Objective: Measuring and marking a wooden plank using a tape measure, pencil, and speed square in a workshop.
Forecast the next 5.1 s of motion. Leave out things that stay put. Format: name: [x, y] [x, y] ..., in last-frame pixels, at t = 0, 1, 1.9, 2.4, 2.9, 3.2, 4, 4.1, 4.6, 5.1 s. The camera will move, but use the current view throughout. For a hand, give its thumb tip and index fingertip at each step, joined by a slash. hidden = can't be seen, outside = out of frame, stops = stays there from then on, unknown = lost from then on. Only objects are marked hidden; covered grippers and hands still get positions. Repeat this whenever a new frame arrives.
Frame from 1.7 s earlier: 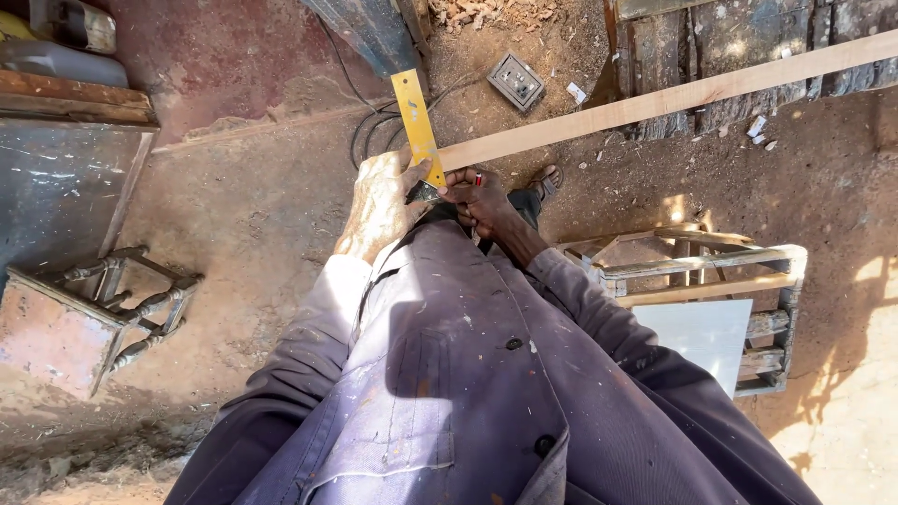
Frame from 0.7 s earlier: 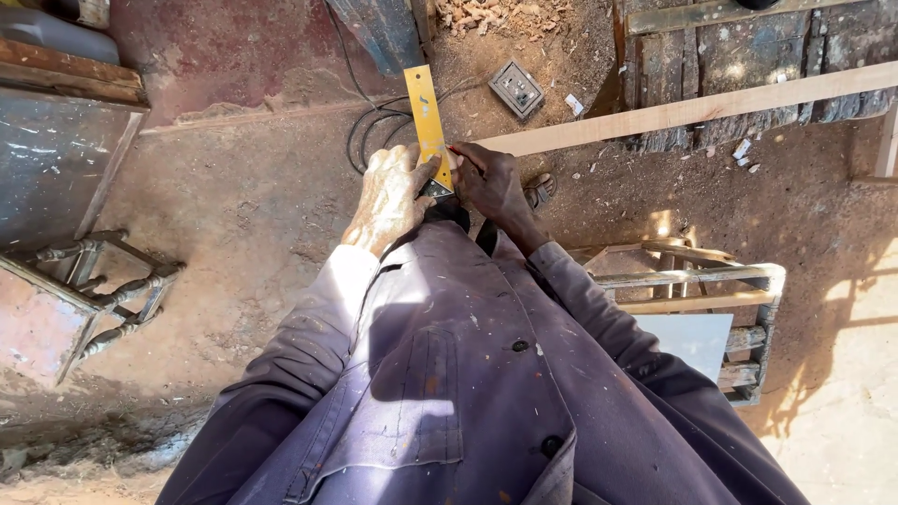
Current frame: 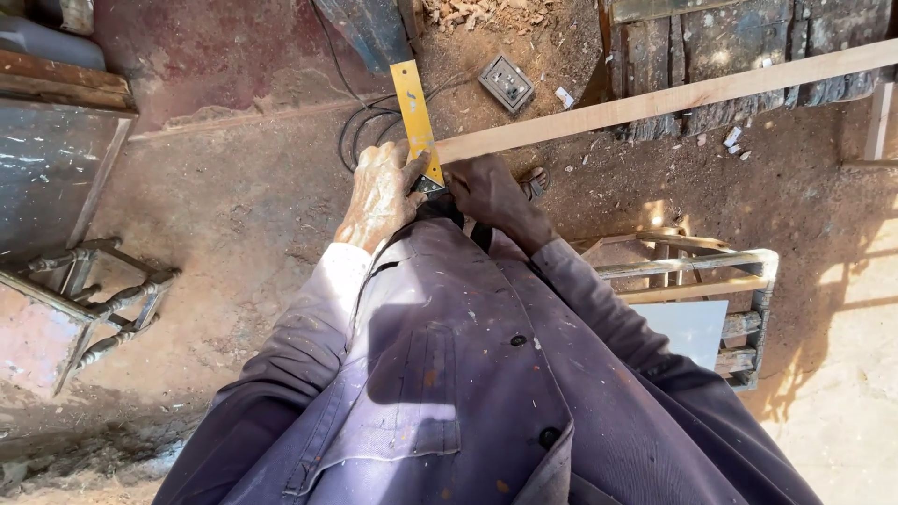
yellow try square: [418, 128] [642, 81] [656, 74] [658, 73] [661, 76] [654, 75] [649, 84] [647, 84] [641, 83] [639, 84]
long pale wooden plank: [666, 101] [785, 76] [832, 68] [833, 66] [844, 66] [834, 69] [880, 64] [886, 62] [874, 64] [872, 63]
red pencil: hidden [684, 184] [739, 118] [761, 120] [783, 122] [787, 117] [836, 71] [841, 68] stops
left hand: [423, 204]/[427, 153] [633, 153]/[648, 107] [639, 149]/[658, 106] [643, 147]/[664, 102] [650, 152]/[660, 104] [636, 150]/[657, 104] [624, 157]/[631, 123] [623, 156]/[629, 123] stops
right hand: [452, 176]/[445, 182] [695, 192]/[682, 180] [749, 125]/[734, 110] [691, 130]/[671, 123] [776, 123]/[771, 116] [785, 106]/[779, 114] [805, 78]/[795, 74] [811, 78]/[800, 74] stops

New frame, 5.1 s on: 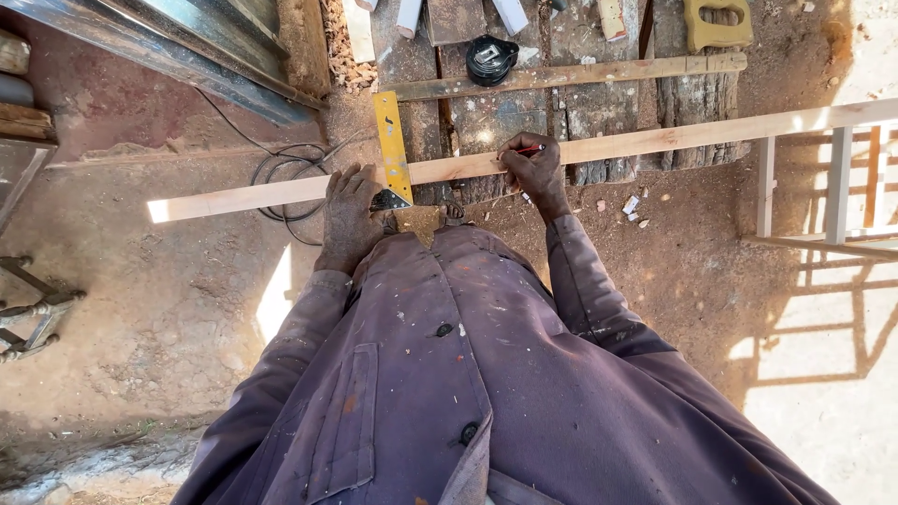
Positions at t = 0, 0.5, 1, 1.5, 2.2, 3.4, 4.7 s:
yellow try square: [393, 151] [394, 153] [394, 151] [395, 151] [395, 151] [110, 251] [103, 204]
long pale wooden plank: [568, 150] [568, 152] [567, 153] [570, 152] [565, 153] [446, 171] [407, 174]
red pencil: [526, 151] [530, 151] [529, 151] [545, 148] [533, 147] [312, 176] [301, 177]
left hand: [387, 215]/[379, 187] [388, 216]/[379, 188] [389, 217]/[380, 189] [388, 215]/[380, 188] [388, 213]/[379, 188] [189, 251]/[185, 256] [152, 217]/[141, 214]
right hand: [503, 156]/[497, 154] [504, 154]/[500, 153] [507, 157]/[501, 155] [516, 150]/[513, 149] [506, 155]/[501, 154] [287, 187]/[286, 185] [277, 183]/[275, 183]

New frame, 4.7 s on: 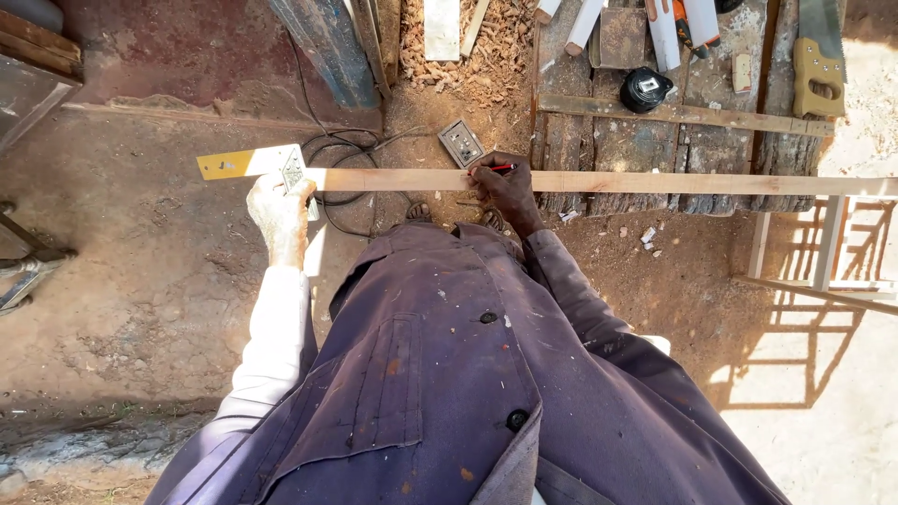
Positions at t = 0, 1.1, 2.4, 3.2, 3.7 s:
yellow try square: [264, 163] [263, 160] [600, 167] [723, 150] [689, 149]
long pale wooden plank: [624, 182] [623, 179] [709, 184] [785, 192] [731, 191]
red pencil: [498, 168] [501, 167] [687, 232] [861, 274] [887, 249]
left hand: [309, 184]/[294, 178] [309, 181]/[294, 176] [593, 230]/[588, 199] [732, 197]/[719, 198] [709, 180]/[688, 193]
right hand: [472, 170]/[468, 170] [478, 171]/[472, 171] [707, 210]/[661, 232] [867, 260]/[848, 260] [886, 238]/[871, 234]

